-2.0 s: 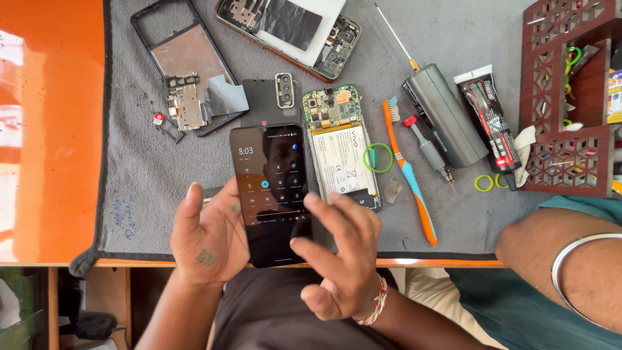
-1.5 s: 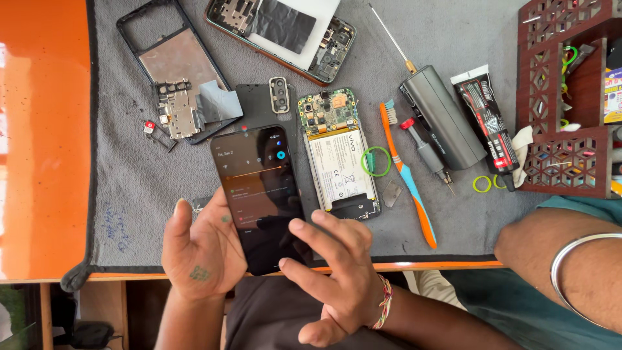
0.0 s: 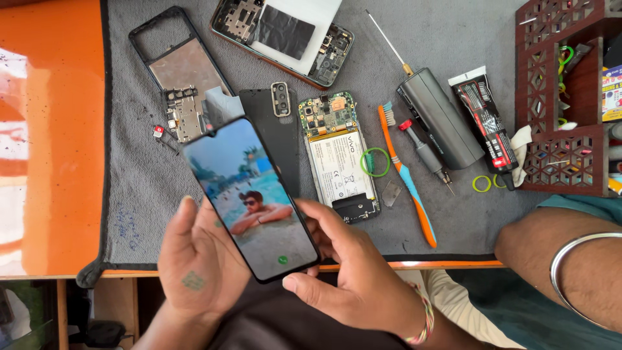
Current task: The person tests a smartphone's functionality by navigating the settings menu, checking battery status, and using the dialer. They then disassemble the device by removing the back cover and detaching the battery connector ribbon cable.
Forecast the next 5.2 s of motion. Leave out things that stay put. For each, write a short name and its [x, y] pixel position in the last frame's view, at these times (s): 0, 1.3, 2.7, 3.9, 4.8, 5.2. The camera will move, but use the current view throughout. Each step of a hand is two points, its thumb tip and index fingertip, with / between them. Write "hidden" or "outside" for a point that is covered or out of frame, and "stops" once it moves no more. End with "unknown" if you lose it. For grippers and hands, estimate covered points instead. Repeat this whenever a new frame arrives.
smartphone body with circuit board: [251, 199] [231, 228] [225, 228] [222, 236] [214, 231] [203, 243]
left hand: [186, 197]/[247, 171] [201, 200]/[220, 193] [194, 202]/[215, 190] [190, 210]/[215, 203] [184, 215]/[199, 197] [181, 240]/[189, 216]
right hand: [291, 281]/[294, 206] [256, 221]/[252, 216] [251, 222]/[252, 224] [250, 232]/[251, 234] [249, 241]/[242, 231] [242, 281]/[237, 255]

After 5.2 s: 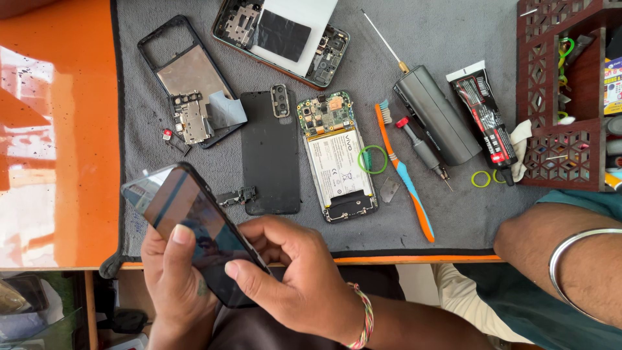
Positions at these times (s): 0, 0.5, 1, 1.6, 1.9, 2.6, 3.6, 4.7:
smartphone body with circuit board: [199, 233] [219, 262] [212, 270] [219, 291] [228, 278] [180, 237] [68, 281] [196, 283]
white battery with yellow edges: hidden hidden [225, 286] [227, 305] [233, 292] [197, 251] [168, 216] [184, 186]
left hand: [180, 230]/[189, 208] [169, 255]/[200, 215] [121, 283]/[245, 219] [125, 290]/[235, 236] [138, 257]/[246, 235] [95, 254]/[196, 192] outside/[80, 233] [153, 246]/[198, 235]
right hand: [232, 270]/[230, 245] [242, 291]/[245, 271] [243, 313]/[237, 291] [227, 285]/[210, 276] [223, 258]/[222, 254] [195, 292]/[204, 255] [176, 214]/[185, 208] [189, 266]/[194, 253]

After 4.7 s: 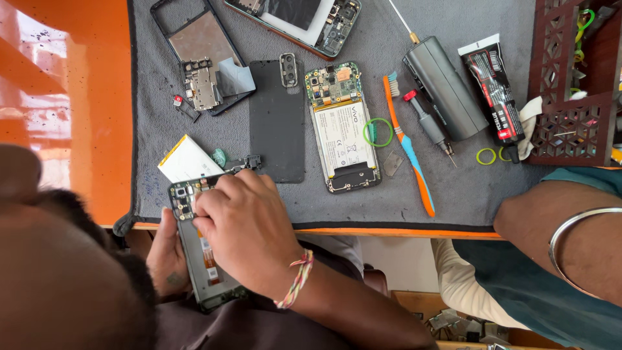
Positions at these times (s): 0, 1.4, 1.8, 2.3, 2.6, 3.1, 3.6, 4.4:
smartphone body with circuit board: [206, 243] [173, 143] [160, 158] [129, 143] [210, 96] [245, 121] [240, 132] [235, 130]
display panel with orange ribbon cable: hidden hidden hidden hidden [127, 178] [76, 171] [83, 170] [90, 170]
left hand: [169, 209]/[211, 202] [95, 139]/[177, 98] [69, 163]/[160, 116] [76, 179]/[144, 149] [37, 174]/[126, 130] [34, 170]/[83, 125] [32, 164]/[89, 132] [23, 166]/[92, 136]
right hand: [196, 221]/[202, 209] [201, 207]/[222, 128] [192, 219]/[209, 141] [182, 222]/[215, 134] [238, 183]/[264, 119] [264, 180]/[291, 127] [256, 185]/[277, 138] [247, 180]/[260, 126]

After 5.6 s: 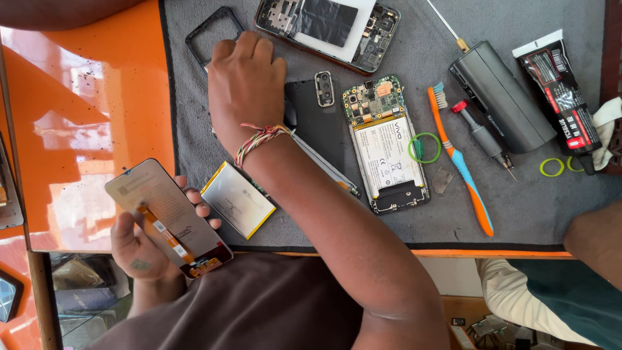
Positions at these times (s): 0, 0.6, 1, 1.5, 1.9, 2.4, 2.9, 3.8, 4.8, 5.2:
display panel with orange ribbon cable: [168, 218] [166, 215] [164, 208] [164, 206] [164, 209] [172, 216] [172, 217] [278, 234] [353, 193] [291, 189]
black phone frame with silver plate: [216, 41] [207, 59] [219, 54] [218, 44] [213, 45] [221, 41] [248, 57] stops
left hand: [119, 216]/[181, 184] [125, 210]/[182, 187] [126, 204]/[184, 183] [127, 203]/[181, 186] [126, 208]/[181, 188] [129, 212]/[186, 187] [122, 215]/[180, 186] [247, 246]/[302, 205] [266, 240]/[264, 209] [274, 217]/[277, 206]
right hand: [213, 66]/[231, 49] [202, 88]/[227, 75] [209, 73]/[231, 68] [209, 71]/[228, 64] [206, 75]/[234, 52] [217, 91]/[237, 53] [165, 116]/[198, 51] [313, 294]/[317, 292] [362, 247]/[355, 235] [325, 243]/[331, 202]

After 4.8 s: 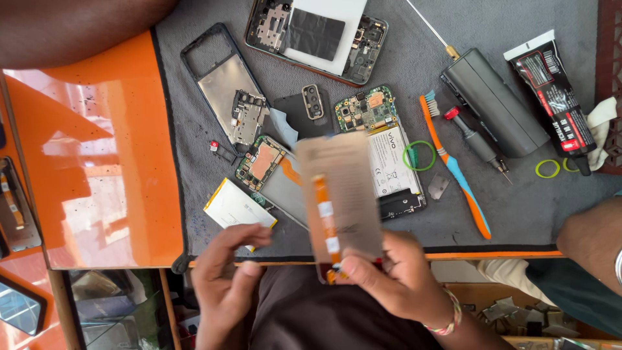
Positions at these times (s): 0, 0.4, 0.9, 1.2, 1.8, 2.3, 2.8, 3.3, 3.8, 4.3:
display panel with orange ribbon cable: [339, 207] [278, 206] [274, 217] [236, 290] [215, 296] [247, 285] [251, 282] [344, 230] [435, 158] [315, 199]
left hand: [255, 259]/[253, 227] [264, 233]/[267, 221] [279, 266]/[268, 255] [249, 328]/[258, 235] [220, 325]/[239, 243] [263, 341]/[240, 253] [265, 294]/[277, 251] [227, 298]/[251, 235] [215, 228]/[241, 181] [284, 240]/[285, 179]
right hand: [350, 263]/[344, 249] [312, 262]/[318, 219] [290, 292]/[325, 212] [289, 347]/[280, 269] [280, 340]/[279, 321] [297, 324]/[298, 302] [294, 328]/[285, 284] [361, 273]/[354, 257] [437, 196]/[432, 181] [330, 243]/[321, 216]

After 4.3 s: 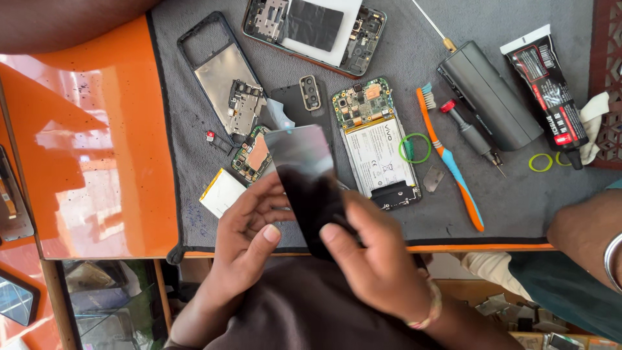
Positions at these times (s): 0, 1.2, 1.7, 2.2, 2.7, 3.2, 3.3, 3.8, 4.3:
display panel with orange ribbon cable: [309, 190] [258, 262] [160, 218] [86, 247] [107, 257] [154, 263] [154, 267] [203, 318] [246, 320]
left hand: [277, 230]/[280, 171] [217, 274]/[297, 234] [119, 240]/[195, 172] [43, 277]/[117, 205] [67, 289]/[130, 213] [116, 290]/[178, 213] [126, 301]/[180, 217] outside/[117, 272] [200, 346]/[171, 286]
right hand: [324, 233]/[315, 208] [272, 194]/[283, 185] [372, 219]/[380, 214] [438, 238]/[444, 234] [419, 249]/[428, 245] [424, 247]/[438, 235] [424, 246]/[435, 237] [255, 337]/[242, 276] [265, 287]/[267, 250]

